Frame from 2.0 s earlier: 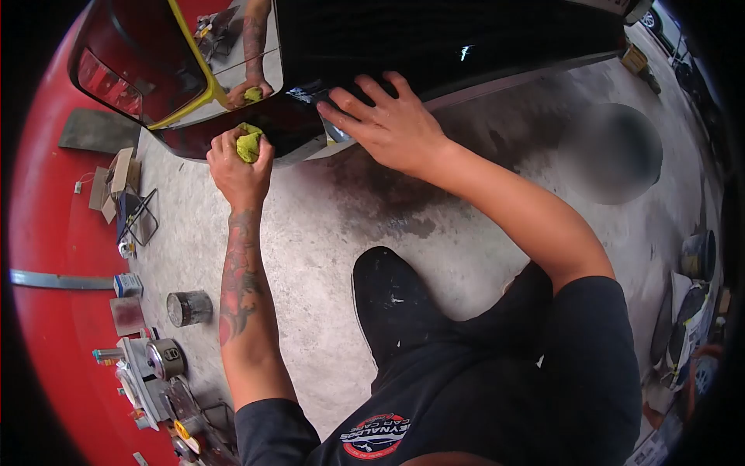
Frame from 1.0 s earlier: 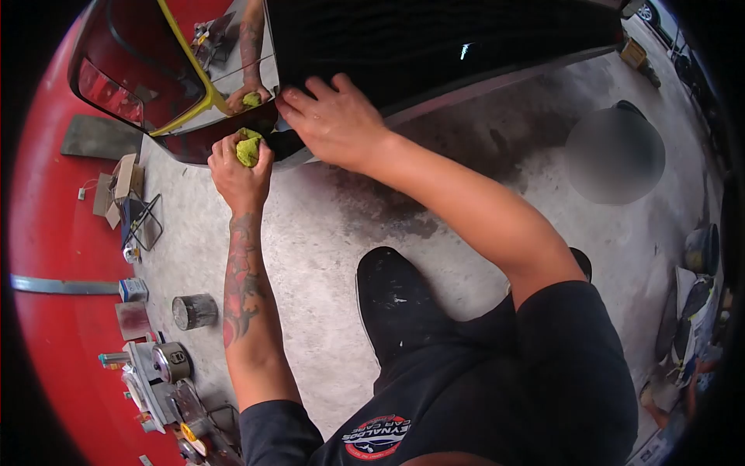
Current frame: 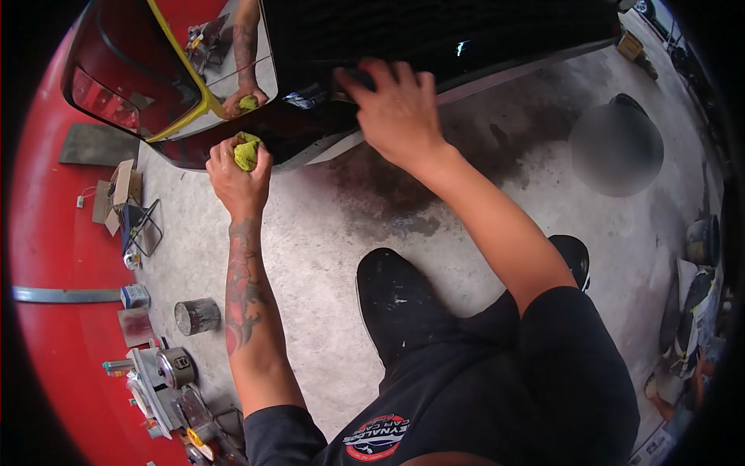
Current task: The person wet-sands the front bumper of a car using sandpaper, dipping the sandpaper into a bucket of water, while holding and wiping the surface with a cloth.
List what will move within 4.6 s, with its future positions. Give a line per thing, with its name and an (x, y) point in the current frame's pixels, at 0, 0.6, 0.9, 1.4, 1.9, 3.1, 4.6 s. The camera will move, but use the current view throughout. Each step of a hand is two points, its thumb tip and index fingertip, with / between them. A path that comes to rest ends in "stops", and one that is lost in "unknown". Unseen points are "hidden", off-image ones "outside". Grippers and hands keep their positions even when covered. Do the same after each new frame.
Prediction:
yellow cloth: (246, 153) (247, 152) (248, 152) (247, 152) (246, 151) (249, 150) (314, 147)
dark gray sandpaper: (352, 84) (310, 78) (415, 79) (345, 82) (327, 90) (497, 52) (552, 40)
left hand: (261, 146)/(240, 141) (261, 145)/(241, 140) (260, 144)/(241, 139) (262, 143)/(242, 138) (263, 145)/(243, 138) (265, 143)/(245, 137) (322, 146)/(309, 130)
right hand: (360, 106)/(339, 77) (317, 99)/(309, 86) (426, 87)/(406, 65) (367, 99)/(349, 74) (348, 108)/(330, 78) (501, 71)/(481, 43) (548, 54)/(544, 32)

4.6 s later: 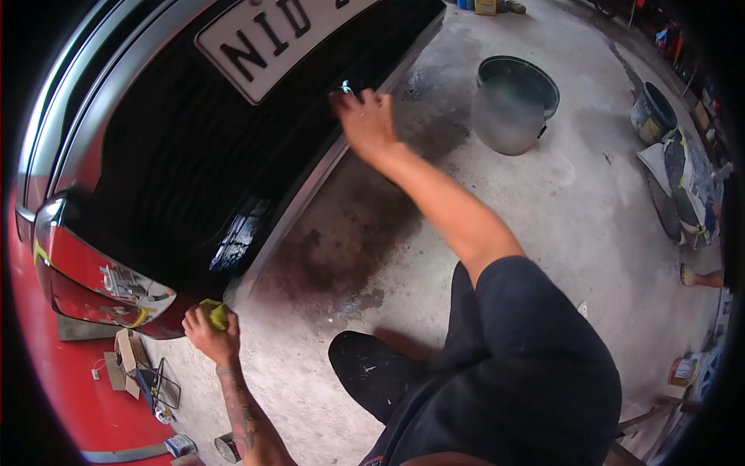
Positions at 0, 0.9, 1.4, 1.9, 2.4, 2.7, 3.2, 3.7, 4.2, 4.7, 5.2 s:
yellow cloth: (215, 315) (304, 152) (344, 99) (344, 102) (345, 102) (347, 97) (339, 107) (382, 69) (428, 33) (431, 32) (477, 35)
dark gray sandpaper: (341, 100) (406, 27) outside outside outside outside outside (441, 20) (613, 47) (624, 105) (553, 347)
left hand: (221, 311)/(206, 306) (310, 158)/(299, 143) (354, 107)/(343, 93) (351, 109)/(341, 96) (355, 107)/(339, 95) (360, 102)/(342, 95) (346, 109)/(332, 104) (390, 80)/(380, 65) (430, 35)/(424, 26) (431, 33)/(424, 23) (483, 42)/(477, 32)
right hand: (346, 117)/(330, 98) (414, 37)/(406, 20) (436, 3)/outside (437, 3)/outside outside outside outside (454, 30)/(442, 20) (610, 45)/(624, 38) (623, 106)/(629, 94) (555, 339)/(555, 342)

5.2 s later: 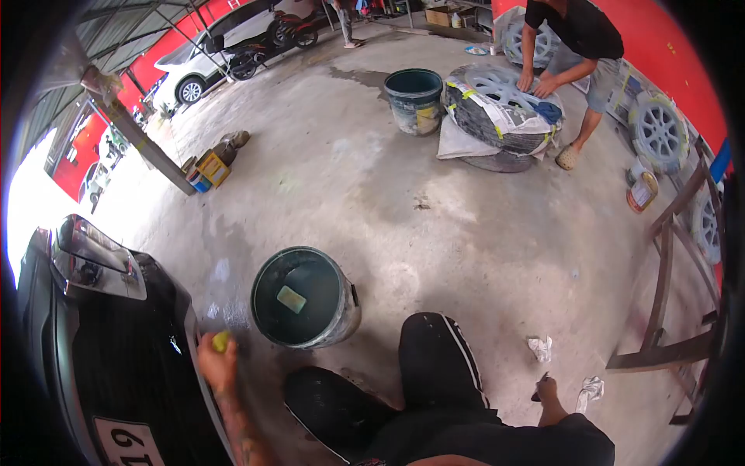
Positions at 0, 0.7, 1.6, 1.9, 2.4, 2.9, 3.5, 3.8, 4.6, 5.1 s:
yellow cloth: (220, 341) hidden (293, 289) (275, 283) (168, 292) (190, 408) (200, 433) stops
dark gray sandpaper: (540, 388) (550, 375) hidden hidden hidden (314, 298) (241, 302) (169, 350) (153, 317) (153, 323)
left hand: (231, 344)/(217, 337) (332, 323)/(331, 317) (295, 285)/(290, 270) (272, 275)/(271, 271) (180, 302)/(165, 287) (208, 416)/(190, 398) (219, 447)/(198, 425) stops
right hand: (536, 383)/(538, 382) (554, 368)/(550, 366) (311, 305)/(306, 292) (329, 316)/(323, 308) (322, 305)/(316, 299) (316, 303)/(314, 294) (255, 310)/(240, 295) (186, 353)/(163, 344) (164, 321)/(149, 311) (160, 331)/(148, 317)

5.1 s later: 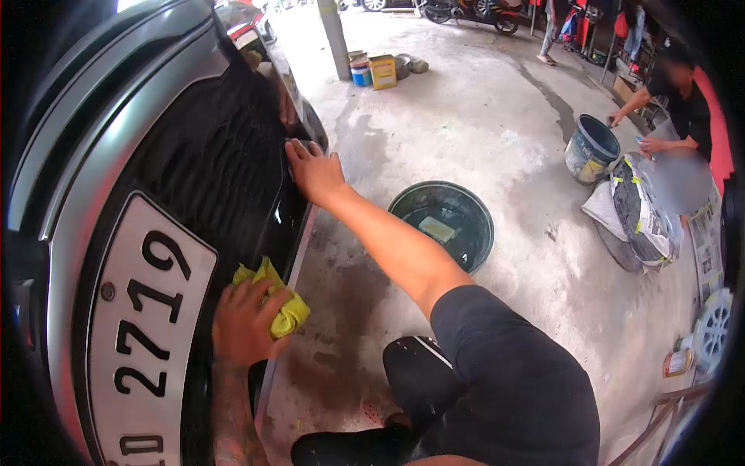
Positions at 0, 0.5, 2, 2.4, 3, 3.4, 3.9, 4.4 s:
dark gray sandpaper: (292, 151) (298, 142) (294, 160) (295, 182) (297, 187) (323, 225) (376, 206) (298, 163)
right hand: (295, 164)/(290, 142) (296, 152)/(299, 130) (305, 178)/(289, 151) (309, 200)/(291, 171) (316, 208)/(293, 184) (333, 241)/(309, 216) (380, 203)/(378, 199) (310, 171)/(293, 155)

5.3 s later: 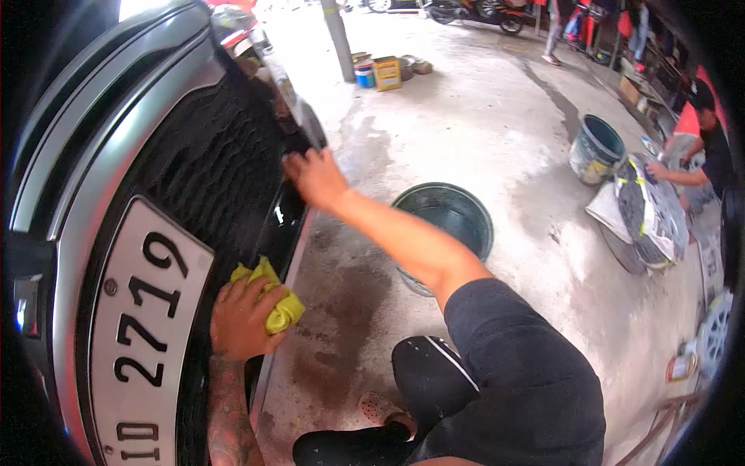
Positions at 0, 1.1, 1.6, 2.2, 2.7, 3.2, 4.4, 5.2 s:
dark gray sandpaper: (290, 162) (283, 212) (296, 191) (290, 202) (294, 197) (291, 201) (291, 155) (281, 218)
left hand: (279, 328)/(280, 290) (277, 328)/(279, 290) (279, 329)/(280, 291) (278, 329)/(281, 290) (279, 328)/(279, 291) (278, 327)/(280, 289) (279, 329)/(280, 287) (277, 341)/(273, 305)
right hand: (298, 181)/(288, 168) (295, 220)/(280, 214) (302, 205)/(290, 200) (300, 207)/(288, 202) (305, 207)/(292, 195) (297, 218)/(281, 209) (300, 164)/(285, 153) (295, 225)/(272, 223)

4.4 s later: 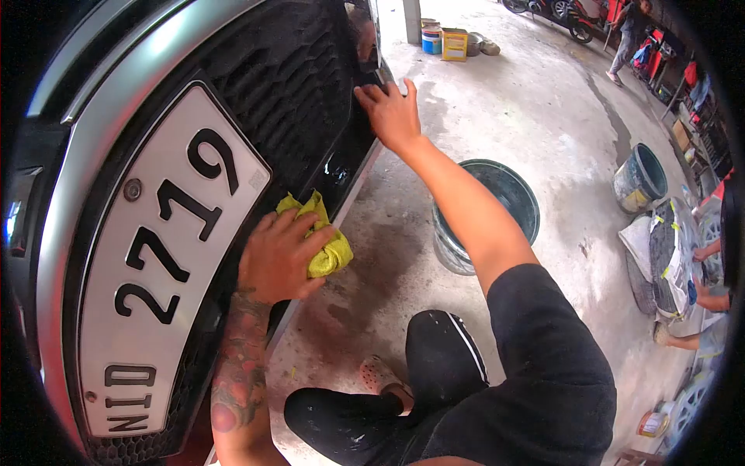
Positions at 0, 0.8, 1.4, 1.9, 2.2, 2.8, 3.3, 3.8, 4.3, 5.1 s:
yellow cloth: (320, 236) (310, 250) (232, 397) (237, 374) (217, 423) outside outside stops
dark gray sandpaper: (364, 94) (345, 155) (307, 221) (282, 265) (235, 373) outside (174, 463) outside stops
left hand: (319, 274)/(334, 229) (312, 287)/(321, 247) (246, 403)/(233, 390) (254, 389)/(239, 369) (232, 428)/(217, 422) outside outside stops
right hand: (373, 105)/(358, 91) (358, 166)/(333, 159) (324, 222)/(300, 220) (299, 272)/(269, 268) (249, 378)/(220, 377) outside/(168, 463) (185, 465)/(165, 460) outside stops

